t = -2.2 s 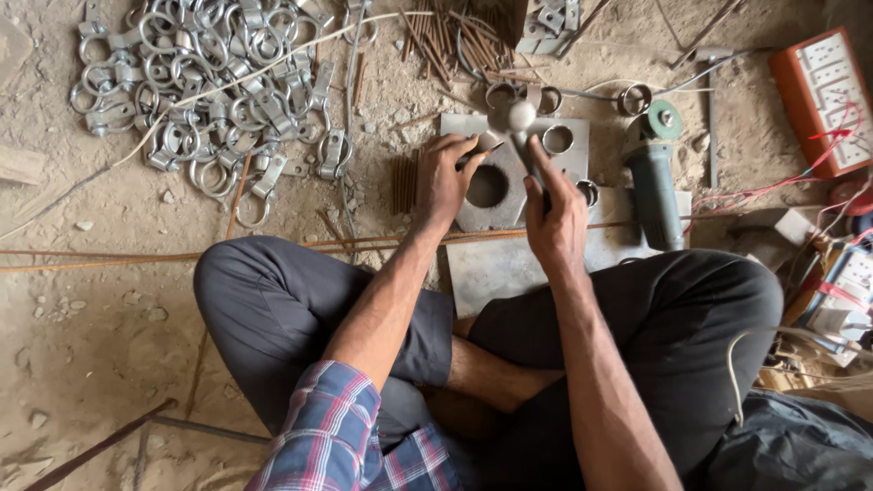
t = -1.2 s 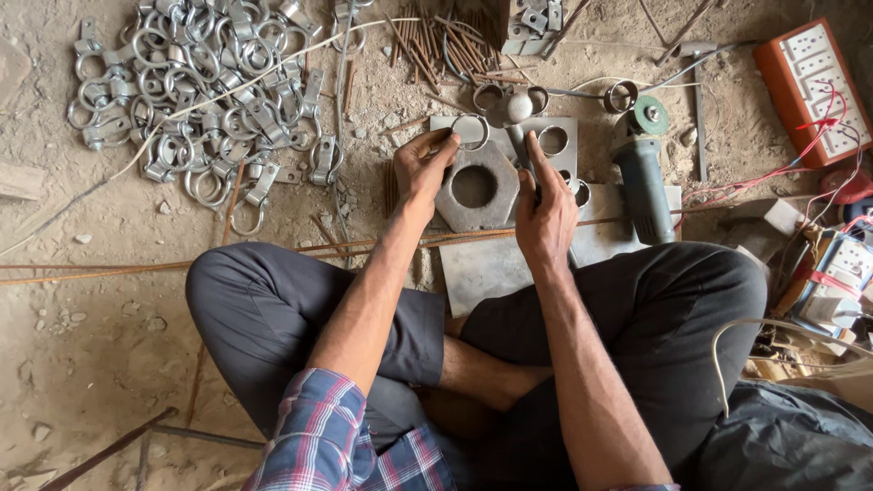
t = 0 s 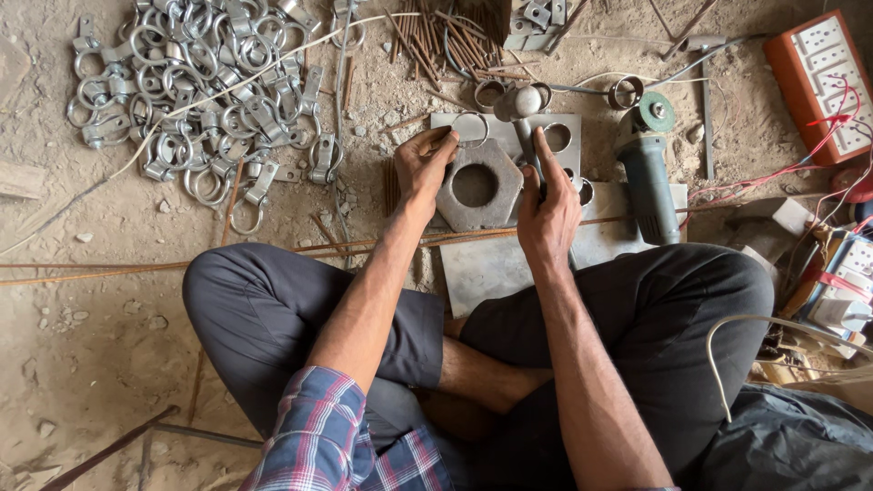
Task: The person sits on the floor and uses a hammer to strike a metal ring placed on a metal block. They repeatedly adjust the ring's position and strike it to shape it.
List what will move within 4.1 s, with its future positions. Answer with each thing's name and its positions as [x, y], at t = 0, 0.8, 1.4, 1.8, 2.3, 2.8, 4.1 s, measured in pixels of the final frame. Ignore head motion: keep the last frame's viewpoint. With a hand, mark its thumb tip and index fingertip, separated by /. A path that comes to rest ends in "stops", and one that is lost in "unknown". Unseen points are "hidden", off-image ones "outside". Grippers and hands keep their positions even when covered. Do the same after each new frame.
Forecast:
ball-peen hammer: [528, 143] [528, 147] [531, 142] [524, 144] [525, 156] [515, 173] [512, 185]
wide metal ring: [469, 130] [476, 148] [473, 144] [450, 161] stops
left hand: [454, 138]/[451, 132] [475, 159]/[458, 149] [470, 157]/[459, 134] [434, 163]/[426, 154] [406, 138]/[405, 143] [383, 167]/[388, 169] [418, 143]/[414, 140]
right hand: [527, 167]/[542, 132] [528, 167]/[540, 127] [533, 166]/[544, 129] [528, 166]/[538, 130] [526, 172]/[535, 141] [511, 187]/[545, 151] [504, 172]/[505, 152]

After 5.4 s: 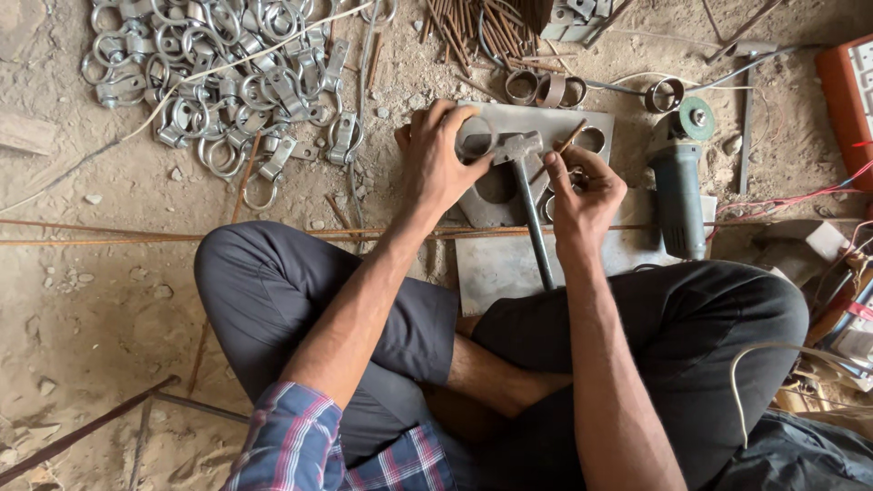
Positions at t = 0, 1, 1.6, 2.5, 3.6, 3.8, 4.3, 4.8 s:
wide metal ring: [473, 139] [504, 159] [504, 156] [502, 159] [502, 162] [505, 162] [506, 161] [500, 152]
short thin rusty rod: [559, 149] [573, 145] [533, 157] [524, 167] [521, 171] [523, 169] [522, 169] [508, 157]
left hand: [490, 162]/[471, 115] [518, 188]/[508, 133] [514, 186]/[510, 130] [499, 191]/[508, 138] [503, 195]/[513, 144] [502, 193]/[513, 143] [506, 193]/[513, 144] [501, 183]/[501, 155]
right hand: [550, 155]/[555, 147] [560, 151]/[567, 138] [528, 165]/[547, 139] [531, 182]/[539, 168] [529, 180]/[534, 169] [527, 181]/[535, 161] [528, 179]/[533, 167] [562, 155]/[559, 133]

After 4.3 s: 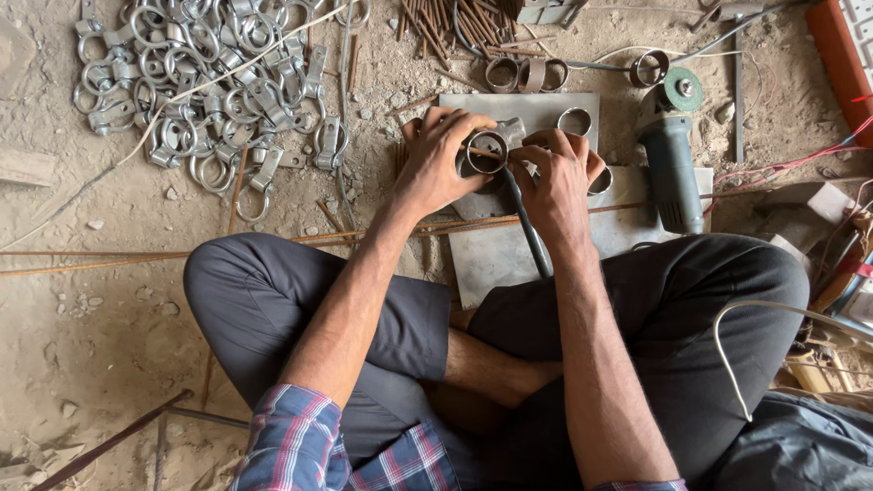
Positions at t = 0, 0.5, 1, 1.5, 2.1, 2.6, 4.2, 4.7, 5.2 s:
wide metal ring: [486, 151] [479, 143] [469, 117] [460, 106] [489, 126] [446, 137] hidden [475, 148] [492, 155]
short thin rusty rod: [502, 158] [489, 148] [465, 112] [448, 93] [486, 117] [458, 135] hidden [490, 137] [515, 146]
left hand: [489, 183]/[491, 134] [484, 174]/[481, 146] [456, 117]/[471, 125] [430, 121]/[458, 96] [482, 139]/[489, 125] [460, 161]/[453, 141] unknown
right hand: [508, 167]/[512, 155] [539, 141]/[534, 118] [539, 134]/[535, 121] [528, 134]/[525, 115] [505, 146]/[511, 128] [534, 141]/[531, 128] unknown

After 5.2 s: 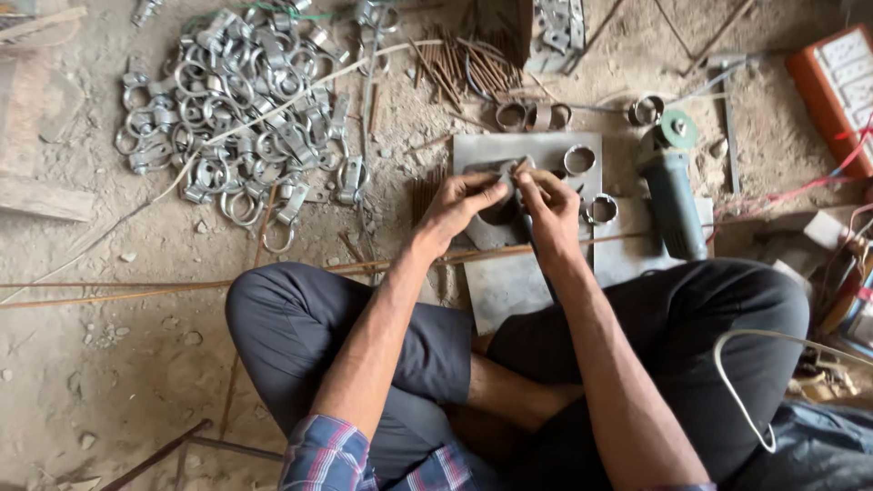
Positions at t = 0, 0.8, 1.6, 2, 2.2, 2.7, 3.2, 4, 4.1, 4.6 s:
ball-peen hammer: [527, 218] [527, 218] [527, 218] [527, 218] [527, 218] [517, 209] [530, 192] [515, 171] [512, 170] [499, 167]
wide metal ring: [488, 181] [485, 196] [463, 199] [451, 149] [449, 151] [439, 152] [454, 164] [468, 170] [469, 170] [457, 185]
short thin rusty rod: [509, 173] [583, 166] [496, 222] [491, 231] [490, 232] stops
left hand: [504, 193]/[508, 185] [508, 207]/[500, 189] [468, 214]/[463, 182] [440, 155]/[448, 140] [427, 153]/[453, 140] [417, 152]/[441, 125] [456, 164]/[440, 156] [462, 181]/[452, 160] [463, 180]/[450, 159] [461, 179]/[435, 162]
right hand: [523, 180]/[515, 179] [583, 164]/[572, 168] [495, 222]/[501, 217] [485, 240]/[498, 227] [486, 239]/[496, 223] [509, 224]/[536, 203] [531, 203]/[541, 189] [520, 182]/[524, 165] [518, 183]/[521, 167] [505, 184]/[505, 165]

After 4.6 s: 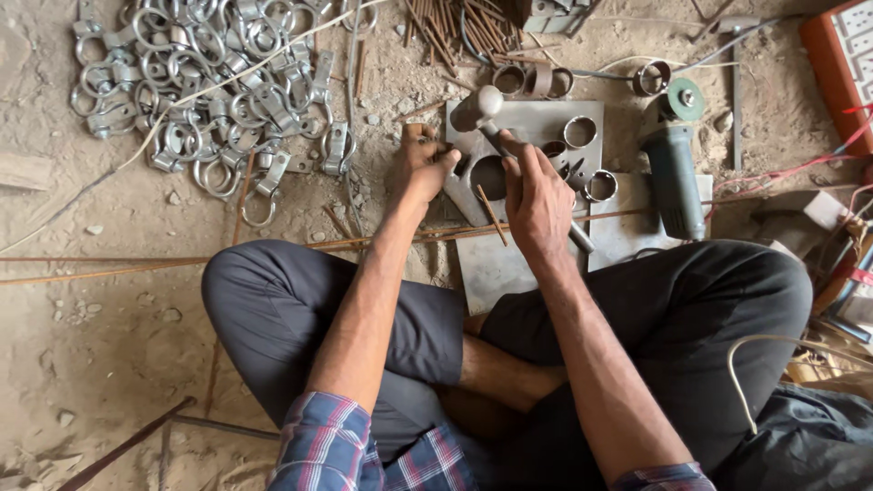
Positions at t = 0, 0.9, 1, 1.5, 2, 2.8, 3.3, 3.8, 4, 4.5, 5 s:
ball-peen hammer: [502, 142] [534, 133] [536, 134] [534, 135] [517, 145] [510, 149] [520, 138] [521, 152] [522, 161] stops
wide metal ring: [453, 158] [466, 144] [465, 138] [443, 133] [467, 135] [471, 136] [469, 136] [469, 133] [471, 138] stops
left hand: [457, 151]/[429, 132] [452, 146]/[457, 139] [447, 139]/[458, 133] [422, 116]/[440, 127] [468, 147]/[469, 145] [470, 146]/[468, 147] [468, 149]/[469, 154] [467, 147]/[460, 142] [469, 152]/[460, 145] stops
right hand: [507, 159]/[507, 138] [538, 151]/[545, 131] [539, 151]/[547, 131] [537, 152]/[545, 131] [521, 156]/[526, 137] [523, 160]/[526, 137] [520, 155]/[524, 126] [521, 160]/[527, 143] [521, 168]/[530, 154] stops

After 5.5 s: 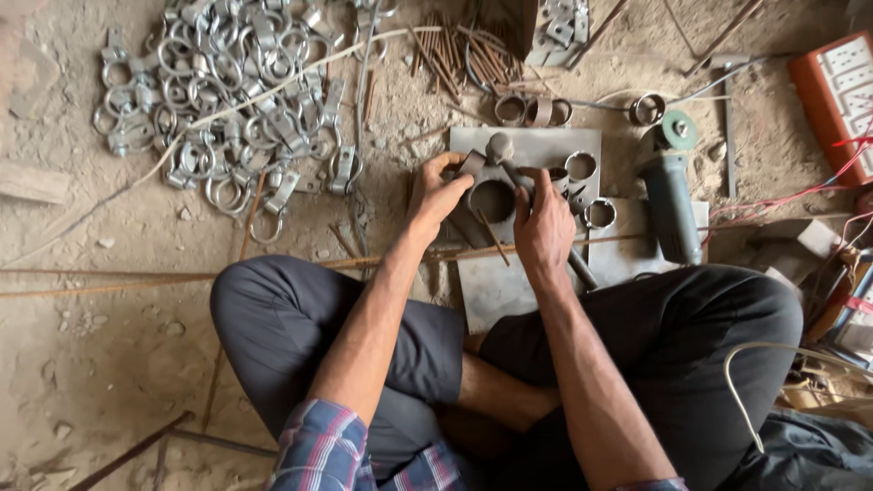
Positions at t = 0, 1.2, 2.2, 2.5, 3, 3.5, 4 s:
ball-peen hammer: [517, 179] [522, 176] [518, 177] [520, 165] [524, 161] [543, 155] [542, 155]
wide metal ring: [472, 165] [456, 169] [469, 138] [472, 159] [478, 159] [474, 156] [475, 147]
left hand: [469, 179]/[467, 166] [461, 172]/[456, 168] [466, 155]/[461, 152] [473, 170]/[472, 168] [476, 172]/[475, 169] [476, 180]/[475, 168] [486, 169]/[466, 116]
right hand: [518, 189]/[527, 175] [522, 185]/[531, 172] [519, 185]/[528, 170] [523, 176]/[525, 152] [532, 179]/[533, 147] [547, 171]/[555, 142] [547, 171]/[554, 143]

